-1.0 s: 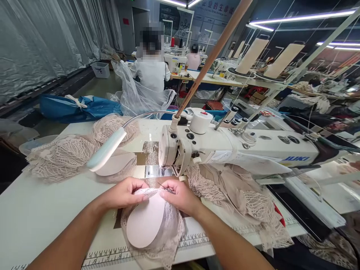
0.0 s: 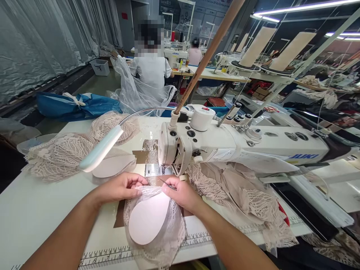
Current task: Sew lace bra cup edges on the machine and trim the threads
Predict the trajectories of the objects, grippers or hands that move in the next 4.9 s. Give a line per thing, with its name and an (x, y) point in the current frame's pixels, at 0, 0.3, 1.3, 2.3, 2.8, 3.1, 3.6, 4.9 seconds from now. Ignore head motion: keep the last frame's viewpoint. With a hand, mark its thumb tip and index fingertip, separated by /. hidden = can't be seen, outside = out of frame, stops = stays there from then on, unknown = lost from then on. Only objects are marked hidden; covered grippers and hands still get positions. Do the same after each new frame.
black metal thread snips: (168, 184) (170, 184) (167, 196) (167, 195) (166, 190) stops
beige lace bra cup with oval pad: (153, 219) (153, 217) (155, 215) (149, 199) (147, 196) (147, 195) (147, 193) (147, 187)
left hand: (145, 193)/(148, 188) (142, 181)/(144, 178) (158, 196)/(160, 184) (156, 182)/(164, 180) (160, 184)/(158, 185) (159, 184)/(158, 188) (161, 181)/(164, 179) (157, 177)/(161, 178)
right hand: (164, 188)/(163, 192) (167, 188)/(170, 195) (171, 195)/(168, 192) (173, 193)/(168, 190) (171, 186)/(165, 178) (171, 189)/(164, 180) (170, 184)/(166, 180) (169, 188)/(164, 180)

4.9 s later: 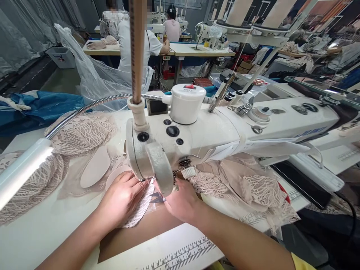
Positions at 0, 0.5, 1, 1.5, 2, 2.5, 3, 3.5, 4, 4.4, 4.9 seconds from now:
black metal thread snips: (158, 198) (160, 192) (164, 198) (169, 196) (168, 194) (145, 214) (142, 213) (142, 212) (139, 215) (158, 202) (157, 206)
beige lace bra cup with oval pad: (134, 201) (131, 203) (136, 254) (153, 243) (150, 236) (148, 243) (148, 247) (148, 247) (149, 247) (152, 241) (145, 250)
left hand: (144, 187)/(150, 185) (140, 187)/(143, 181) (142, 216)/(144, 197) (142, 223)/(144, 211) (130, 220)/(128, 221) (131, 215)/(135, 221) (133, 217)/(128, 234) (132, 216)/(125, 235) (135, 213)/(124, 229) (131, 221)/(125, 227) (144, 208)/(144, 215)
right hand: (161, 194)/(155, 185) (166, 193)/(154, 185) (157, 203)/(149, 201) (160, 202)/(167, 209) (160, 199)/(158, 200) (150, 219)/(141, 199) (149, 216)/(140, 202) (149, 216)/(141, 200) (149, 215)/(136, 207) (156, 204)/(151, 179) (149, 213)/(145, 190)

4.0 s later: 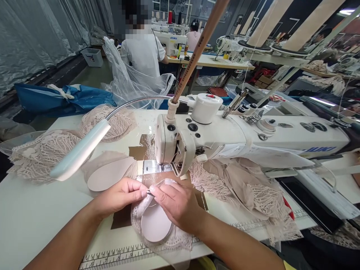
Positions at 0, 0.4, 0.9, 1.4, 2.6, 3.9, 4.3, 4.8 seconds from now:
black metal thread snips: (152, 194) (166, 190) (167, 190) (159, 187) (166, 194) (155, 220) (155, 217) (163, 190)
beige lace bra cup with oval pad: (157, 220) (159, 219) (154, 222) (155, 219) (157, 224) (154, 227) (152, 223) (148, 223)
left hand: (149, 192)/(138, 203) (144, 199)/(139, 203) (156, 190)/(153, 197) (152, 188)/(156, 192) (156, 191)/(154, 200) (147, 192)/(134, 191) (143, 190)/(139, 187) (139, 185)/(138, 184)
right hand: (160, 196)/(150, 188) (165, 191)/(162, 169) (160, 194)/(159, 176) (162, 191)/(158, 179) (157, 194)/(160, 197) (157, 217)/(159, 217) (147, 233)/(153, 215) (159, 196)/(156, 190)

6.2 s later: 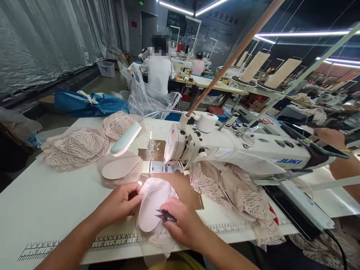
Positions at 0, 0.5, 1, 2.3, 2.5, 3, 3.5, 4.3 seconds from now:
black metal thread snips: (166, 216) (175, 190) (174, 181) (169, 194) (171, 183) (174, 194) (176, 187) (173, 183)
beige lace bra cup with oval pad: (156, 210) (164, 215) (162, 218) (160, 224) (161, 224) (159, 225) (161, 223) (184, 226)
beige lace bra cup with oval pad: (120, 168) (120, 168) (120, 168) (120, 168) (120, 168) (120, 168) (120, 168) (136, 201)
left hand: (147, 196)/(141, 203) (161, 186)/(158, 192) (163, 194)/(160, 199) (164, 199)/(150, 209) (163, 197)/(158, 209) (161, 198)/(161, 206) (158, 199)/(152, 210) (150, 174)/(144, 182)
right hand: (168, 222)/(159, 214) (169, 196)/(168, 186) (166, 181)/(168, 187) (164, 195)/(160, 195) (170, 185)/(166, 182) (170, 198)/(166, 193) (171, 189)/(168, 185) (165, 191)/(163, 181)

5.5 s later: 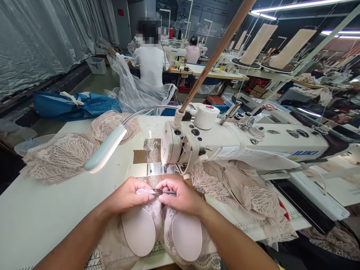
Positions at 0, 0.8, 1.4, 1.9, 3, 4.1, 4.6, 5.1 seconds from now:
beige lace bra cup with oval pad: (137, 229) (139, 232) (138, 228) (139, 227) (146, 225) (134, 220) (138, 222) (138, 225)
left hand: (155, 196)/(147, 203) (158, 200)/(144, 205) (140, 195)/(132, 201) (153, 196)/(150, 200) (144, 205)/(139, 206) (151, 189)/(146, 198) (154, 193)/(145, 202) (157, 193)/(151, 202)
right hand: (159, 199)/(155, 192) (155, 198)/(154, 196) (155, 198)/(156, 200) (154, 196)/(157, 196) (156, 195)/(158, 199) (158, 192)/(154, 186) (156, 193)/(156, 192) (157, 188)/(157, 188)

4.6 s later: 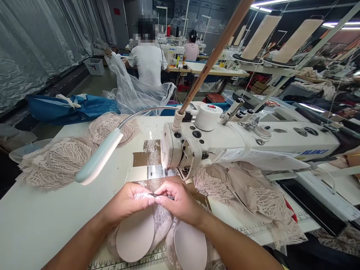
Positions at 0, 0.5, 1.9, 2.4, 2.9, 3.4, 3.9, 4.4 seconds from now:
black metal thread snips: (162, 196) (163, 190) hidden (211, 195) (252, 187) (266, 217) (228, 204) (120, 261)
beige lace bra cup with oval pad: (190, 245) (190, 245) (103, 128) (112, 128) stops
beige lace bra cup with oval pad: (138, 232) (138, 235) (30, 145) (82, 157) stops
joined beige lace and mesh cup pieces: hidden hidden hidden hidden (241, 187) (241, 227) (182, 254) outside
left hand: (155, 199)/(145, 208) (158, 199)/(152, 208) (24, 155)/(25, 155) unknown
right hand: (156, 198)/(156, 198) (157, 193)/(158, 193) (99, 156)/(86, 146) (210, 197)/(204, 192) (254, 190)/(251, 186) (260, 219)/(247, 218) (237, 211)/(219, 202) outside/(122, 262)

